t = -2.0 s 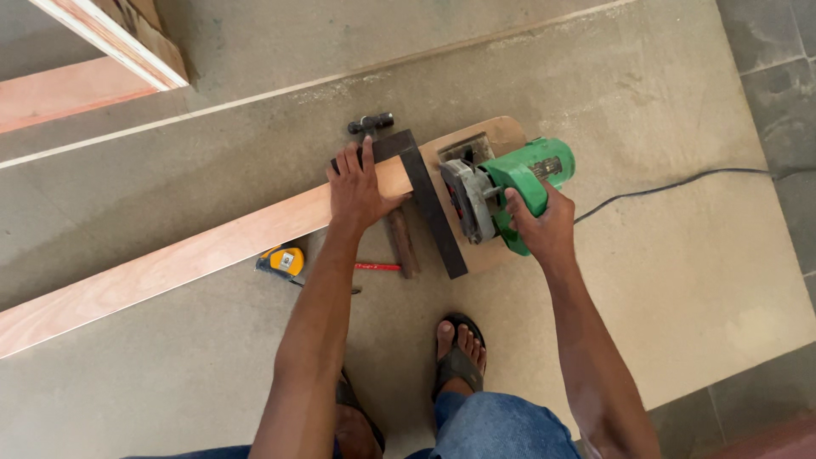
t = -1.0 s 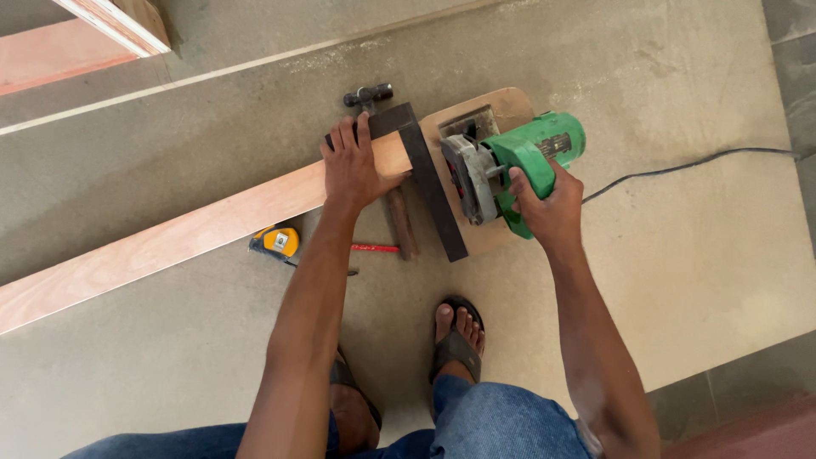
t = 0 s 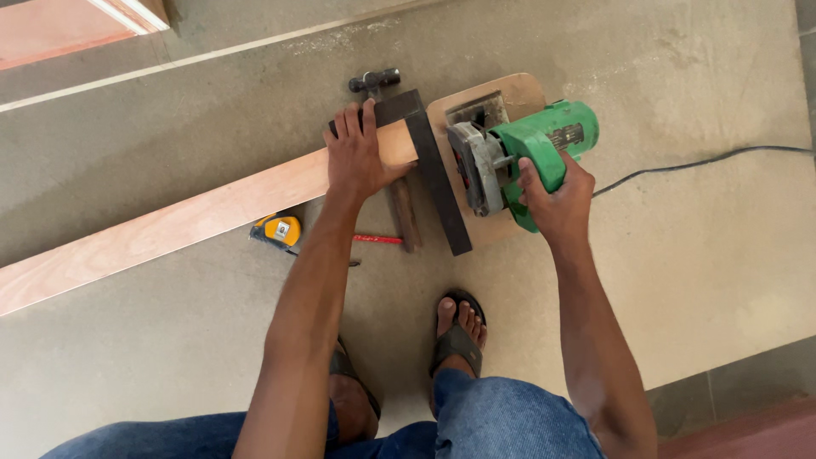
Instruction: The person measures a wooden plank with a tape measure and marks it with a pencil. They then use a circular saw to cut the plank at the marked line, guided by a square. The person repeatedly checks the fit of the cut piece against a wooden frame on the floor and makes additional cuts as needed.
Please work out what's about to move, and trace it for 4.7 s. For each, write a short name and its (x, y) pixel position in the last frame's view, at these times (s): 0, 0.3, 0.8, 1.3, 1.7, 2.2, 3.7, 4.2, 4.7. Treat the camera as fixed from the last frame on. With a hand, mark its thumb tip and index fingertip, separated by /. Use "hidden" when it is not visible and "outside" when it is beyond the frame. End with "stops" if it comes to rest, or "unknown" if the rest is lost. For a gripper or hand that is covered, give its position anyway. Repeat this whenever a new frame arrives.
green circular saw with wooden base plate: (514, 156) (512, 149) (504, 131) (495, 108) (492, 99) (547, 122) (643, 186) stops
long wooden plank: (204, 214) (199, 217) (193, 215) (197, 214) (201, 212) (213, 209) (236, 218) outside outside
dark metal try square: (431, 158) (428, 159) (427, 156) (425, 154) (425, 155) (426, 154) (501, 266) stops
left hand: (410, 167)/(369, 102) (411, 167)/(369, 103) (410, 166)/(367, 100) (411, 165)/(365, 99) (410, 165)/(365, 99) (407, 165)/(363, 98) (323, 190)/(337, 181) outside/(32, 398) outside
right hand: (522, 160)/(525, 162) (520, 154)/(524, 158) (514, 136)/(518, 142) (505, 111)/(510, 116) (504, 99)/(505, 104) (615, 112)/(594, 121) (423, 151)/(431, 129) outside outside

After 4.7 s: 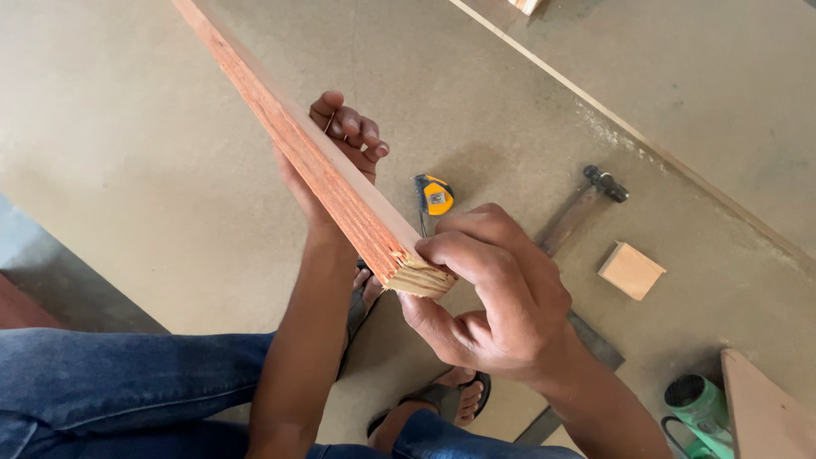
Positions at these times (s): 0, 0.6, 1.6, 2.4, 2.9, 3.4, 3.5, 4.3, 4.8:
long wooden plank: (319, 163) (455, 104) (494, 100) (522, 96) (520, 54) outside (555, 72) (762, 157) (716, 125)
left hand: (275, 133)/(336, 105) (424, 143)/(374, 99) (474, 116)/(495, 70) (553, 143)/(545, 94) unknown
right hand: (404, 273)/(431, 242) (642, 253)/(655, 232) (711, 219)/(704, 188) (773, 229)/(763, 205) outside (631, 199)/(736, 125) (683, 242)/(767, 181) (706, 190)/(787, 144) (697, 170)/(740, 126)

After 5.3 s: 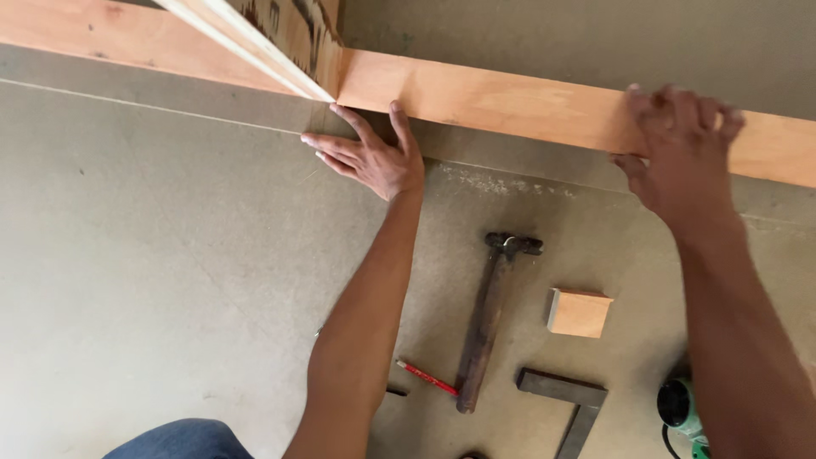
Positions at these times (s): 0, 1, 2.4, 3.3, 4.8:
long wooden plank: (606, 119) (656, 124) (560, 98) (523, 83) outside
small wooden offcut block: (579, 312) (579, 312) (579, 312) (579, 312) (618, 453)
left hand: (395, 104)/(327, 101) (382, 112)/(323, 114) (362, 155)/(326, 112) (359, 160)/(323, 112) (603, 409)/(606, 396)
right hand: (620, 164)/(640, 102) (600, 155)/(620, 95) (342, 81)/(350, 36) (338, 77)/(345, 33) outside

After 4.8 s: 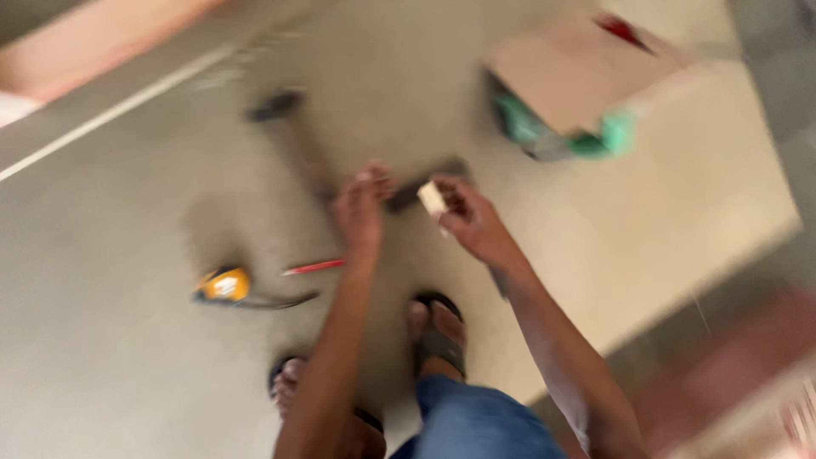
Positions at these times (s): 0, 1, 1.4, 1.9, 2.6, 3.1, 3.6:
green circular saw with wooden base plate: (576, 89) (576, 89) (576, 89) (576, 89) (576, 89) (524, 92) (666, 179)
small wooden offcut block: (433, 200) hidden hidden (650, 322) stops
hammer with wooden handle: (306, 166) (306, 166) (250, 156) (439, 214) (536, 264) stops
yellow tape measure: (226, 286) (226, 286) (187, 250) (407, 234) (509, 280) stops
red pencil: (316, 266) (250, 237) (258, 195) (471, 267) hidden hidden (565, 258)
left hand: (359, 173)/(373, 164) (174, 248)/(107, 270) (207, 260)/(154, 242) (426, 251)/(405, 211) (513, 259)/(516, 223) (477, 207)/(478, 186) (418, 194)/(416, 176)
right hand: (442, 213)/(439, 183) (240, 263)/(215, 253) (236, 227)/(226, 186) (453, 273)/(466, 249) (582, 228)/(600, 216) (614, 79)/(584, 86) (747, 170)/(719, 155)

